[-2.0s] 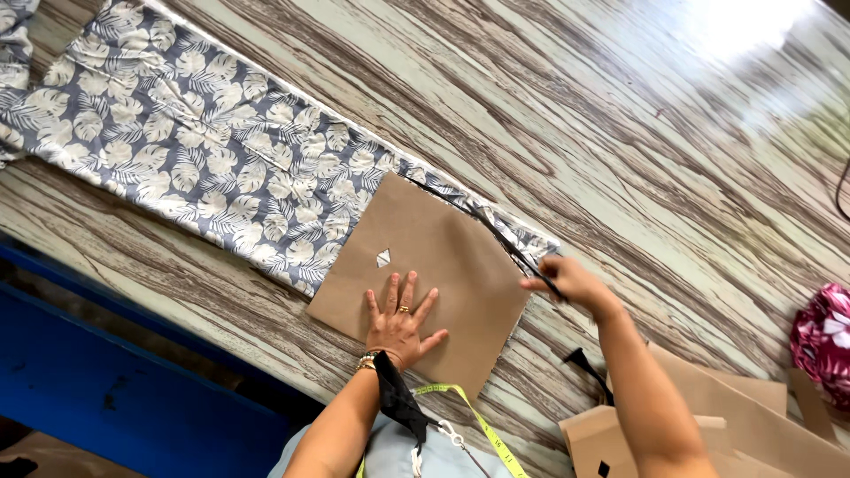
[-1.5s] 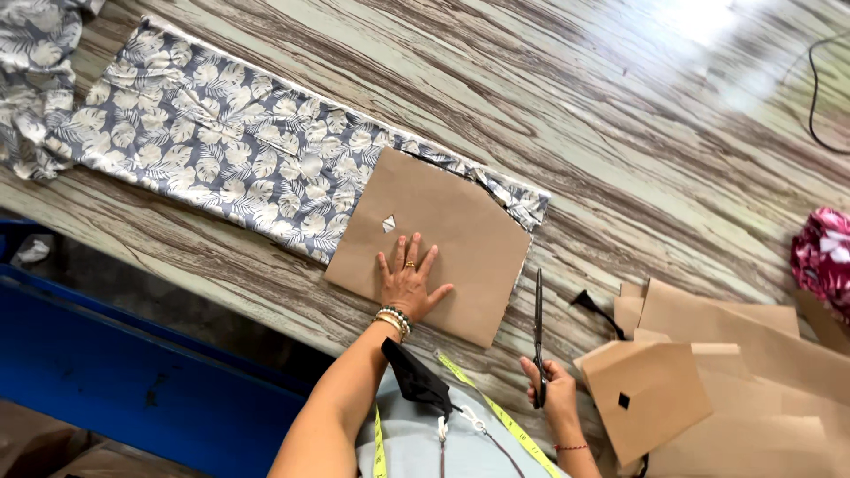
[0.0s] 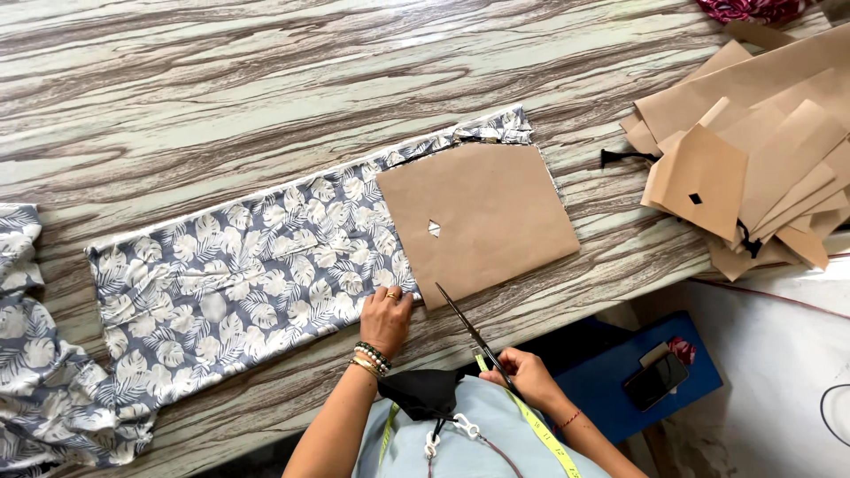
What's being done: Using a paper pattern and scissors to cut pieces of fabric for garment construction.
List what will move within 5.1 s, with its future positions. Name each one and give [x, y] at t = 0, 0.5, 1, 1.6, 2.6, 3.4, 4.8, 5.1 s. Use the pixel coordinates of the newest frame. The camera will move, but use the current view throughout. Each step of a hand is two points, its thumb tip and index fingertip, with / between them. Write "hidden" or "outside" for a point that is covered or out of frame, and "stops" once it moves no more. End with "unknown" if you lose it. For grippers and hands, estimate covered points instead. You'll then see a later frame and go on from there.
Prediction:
black tailor's scissors: [478, 340] [485, 341] [478, 344] [466, 354] [439, 347] [439, 345] [439, 341] [432, 330]
right hand: [481, 375]/[504, 377] [486, 377]/[503, 380] [481, 379]/[498, 380] [473, 385]/[489, 388] [435, 362]/[447, 381] [432, 357]/[442, 373] [429, 349]/[442, 365] [422, 336]/[436, 354]

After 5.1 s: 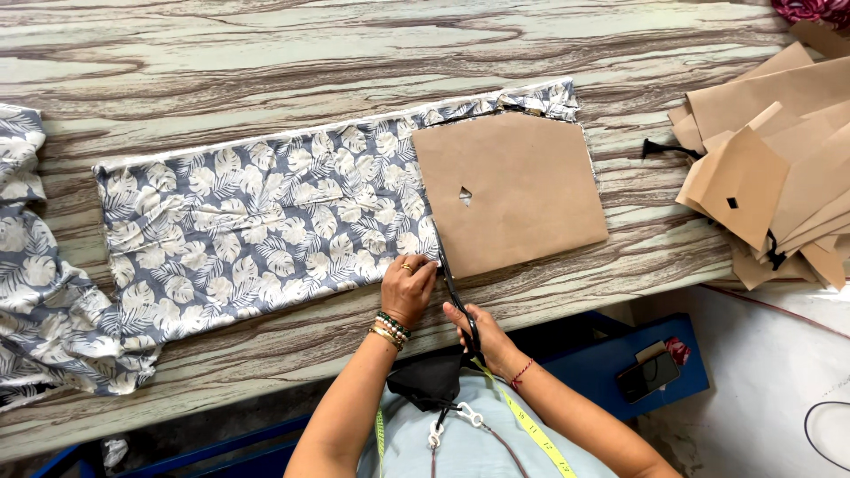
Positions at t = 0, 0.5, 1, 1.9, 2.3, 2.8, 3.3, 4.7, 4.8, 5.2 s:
black tailor's scissors: [456, 299] [452, 281] [448, 264] [433, 228] [427, 207] [424, 191] [420, 176] [487, 175] [492, 162] [491, 134]
left hand: [434, 268]/[436, 266] [433, 269]/[434, 267] [432, 270]/[435, 267] [428, 267]/[430, 268] [428, 267]/[429, 268] [426, 268]/[428, 269] [424, 266]/[426, 268] [411, 117]/[410, 99] [414, 118]/[412, 100] [420, 118]/[418, 112]
right hand: [446, 304]/[456, 324] [441, 290]/[454, 308] [436, 272]/[450, 290] [419, 237]/[437, 255] [412, 211]/[429, 233] [406, 193]/[424, 216] [400, 178]/[421, 200] [483, 197]/[502, 202] [492, 193]/[513, 191] [504, 165]/[523, 151]

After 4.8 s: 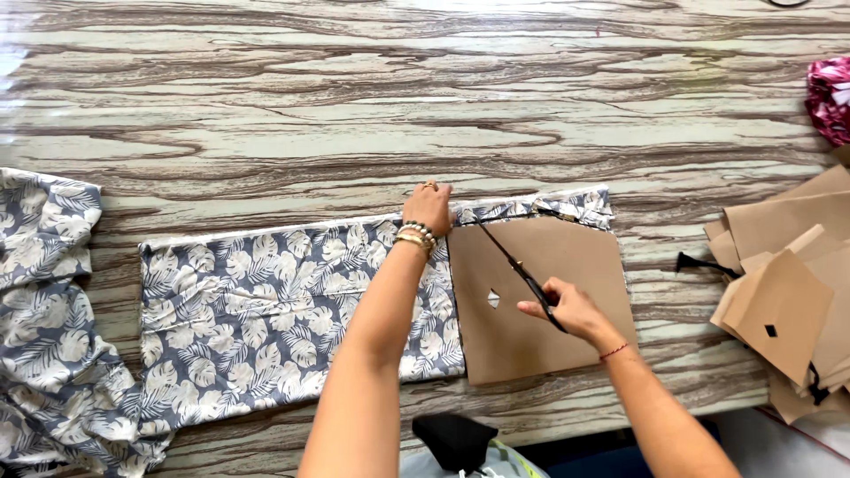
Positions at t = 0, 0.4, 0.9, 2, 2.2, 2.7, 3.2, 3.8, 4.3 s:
black tailor's scissors: [523, 275] [524, 247] [521, 229] [510, 225] [511, 225] [518, 224] [633, 300] [681, 323] [681, 333]
narrow leaf-print fabric scrap: [550, 206] [550, 206] [550, 206] [550, 206] [550, 206] [529, 202] [546, 203] [583, 191] [550, 147]
left hand: [448, 215]/[448, 198] [454, 215]/[452, 208] [451, 215]/[448, 210] [450, 216]/[452, 208] [451, 216]/[453, 207] [452, 207]/[451, 198] [471, 213]/[464, 184] [624, 148]/[614, 145] [539, 273]/[529, 258]
right hand: [521, 309]/[543, 306] [536, 283]/[555, 265] [541, 260]/[556, 237] [525, 251]/[536, 230] [526, 252]/[538, 230] [542, 251]/[555, 234] [619, 313]/[634, 319] [661, 356]/[686, 361] [650, 351]/[654, 338]

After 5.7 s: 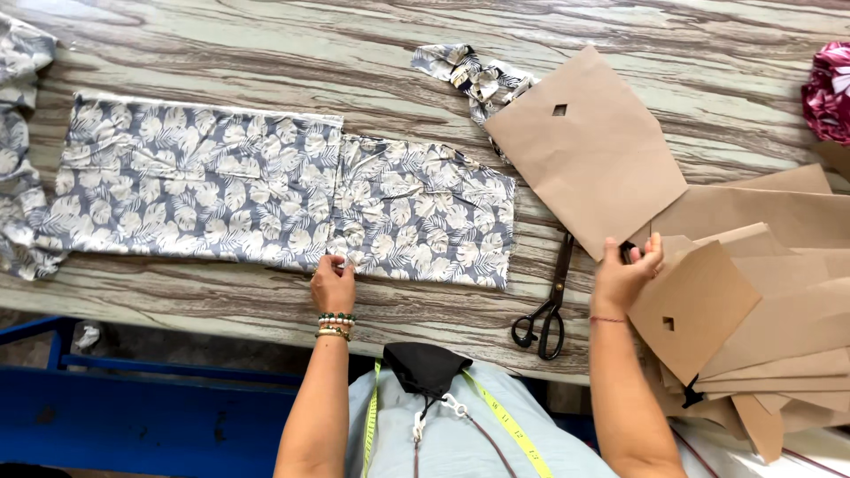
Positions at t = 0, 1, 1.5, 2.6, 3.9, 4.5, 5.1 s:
small tan paper pattern: [693, 309] [693, 309] [693, 309] [693, 309] [428, 223] [453, 237] [459, 244]
pattern-shaped leaf-print fabric piece: [425, 212] [426, 242] [435, 254] [416, 245] [408, 241] stops
left hand: [351, 269]/[343, 265] [342, 250]/[335, 231] [361, 203]/[358, 183] [338, 240]/[328, 231] [369, 239]/[381, 239] [394, 269]/[417, 264] [389, 300]/[395, 277]
right hand: [606, 241]/[647, 235] [499, 294]/[514, 280] [503, 293]/[524, 275] [477, 291]/[505, 277] [413, 281]/[418, 290] [497, 244]/[499, 239] [505, 257]/[523, 244]

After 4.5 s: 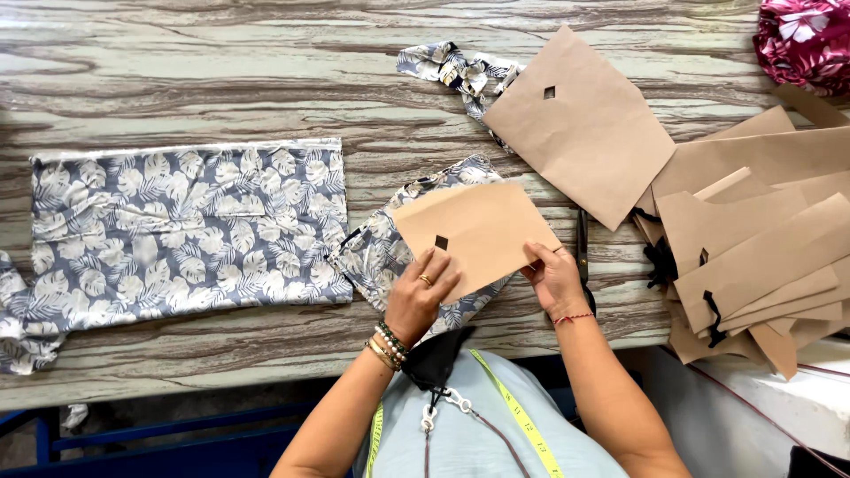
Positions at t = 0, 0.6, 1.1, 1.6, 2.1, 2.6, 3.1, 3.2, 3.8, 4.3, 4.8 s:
large brown paper pattern: [580, 126] [580, 126] [580, 126] [580, 126] [580, 126] [624, 72] [651, 47] stops
small tan paper pattern: [475, 236] [474, 241] [469, 238] [469, 236] [591, 164] [633, 130] [638, 102] stops
pattern-shaped leaf-print fabric piece: [418, 246] [418, 246] [418, 246] [418, 246] [418, 246] [418, 246] [418, 246] [418, 246] [418, 246] [474, 228] [448, 241]
narrow leaf-print fabric scrap: [462, 70] [462, 70] [462, 70] [462, 70] [462, 70] [462, 70] [462, 70] [489, 83] [545, 42] [546, 54] [546, 54]
left hand: [439, 282]/[461, 272] [427, 311]/[429, 287] [425, 311]/[427, 286] [423, 307]/[428, 285] [388, 318]/[366, 304] [406, 308]/[369, 301] [409, 311]/[370, 299] [410, 312]/[371, 300] [409, 310]/[371, 296] [425, 302]/[392, 278] [366, 304]/[350, 291]
right hand: [531, 237]/[531, 232] [530, 246]/[543, 230] [535, 241]/[539, 226] [542, 238]/[543, 227] [617, 224]/[627, 224] [640, 178]/[643, 176] [533, 125]/[556, 119] [499, 117]/[539, 92] [557, 71]/[578, 68] [534, 199]/[545, 198] [464, 251]/[465, 236]

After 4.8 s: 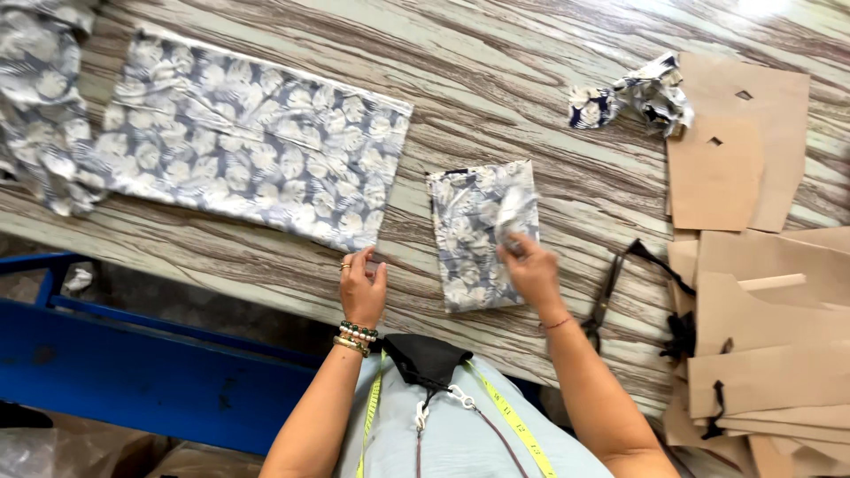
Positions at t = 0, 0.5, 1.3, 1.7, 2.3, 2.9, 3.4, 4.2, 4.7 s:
long folded leaf-print fabric: [255, 139] [255, 139] [278, 174] [269, 173] [278, 174] [273, 171] [272, 168] outside outside
pattern-shaped leaf-print fabric piece: [483, 236] [474, 235] [496, 227] [548, 233] stops
left hand: [383, 267]/[374, 250] [231, 221]/[211, 227] [133, 215]/[106, 211] [239, 131]/[236, 111] [277, 115]/[282, 107] [270, 116]/[270, 119] [248, 155]/[246, 147] unknown
right hand: [495, 251]/[501, 237] [354, 244]/[378, 238] [487, 244]/[487, 224] [464, 188]/[471, 166] [418, 156]/[420, 149] [416, 149]/[416, 131] [396, 163]/[399, 157] outside [483, 98]/[471, 85]

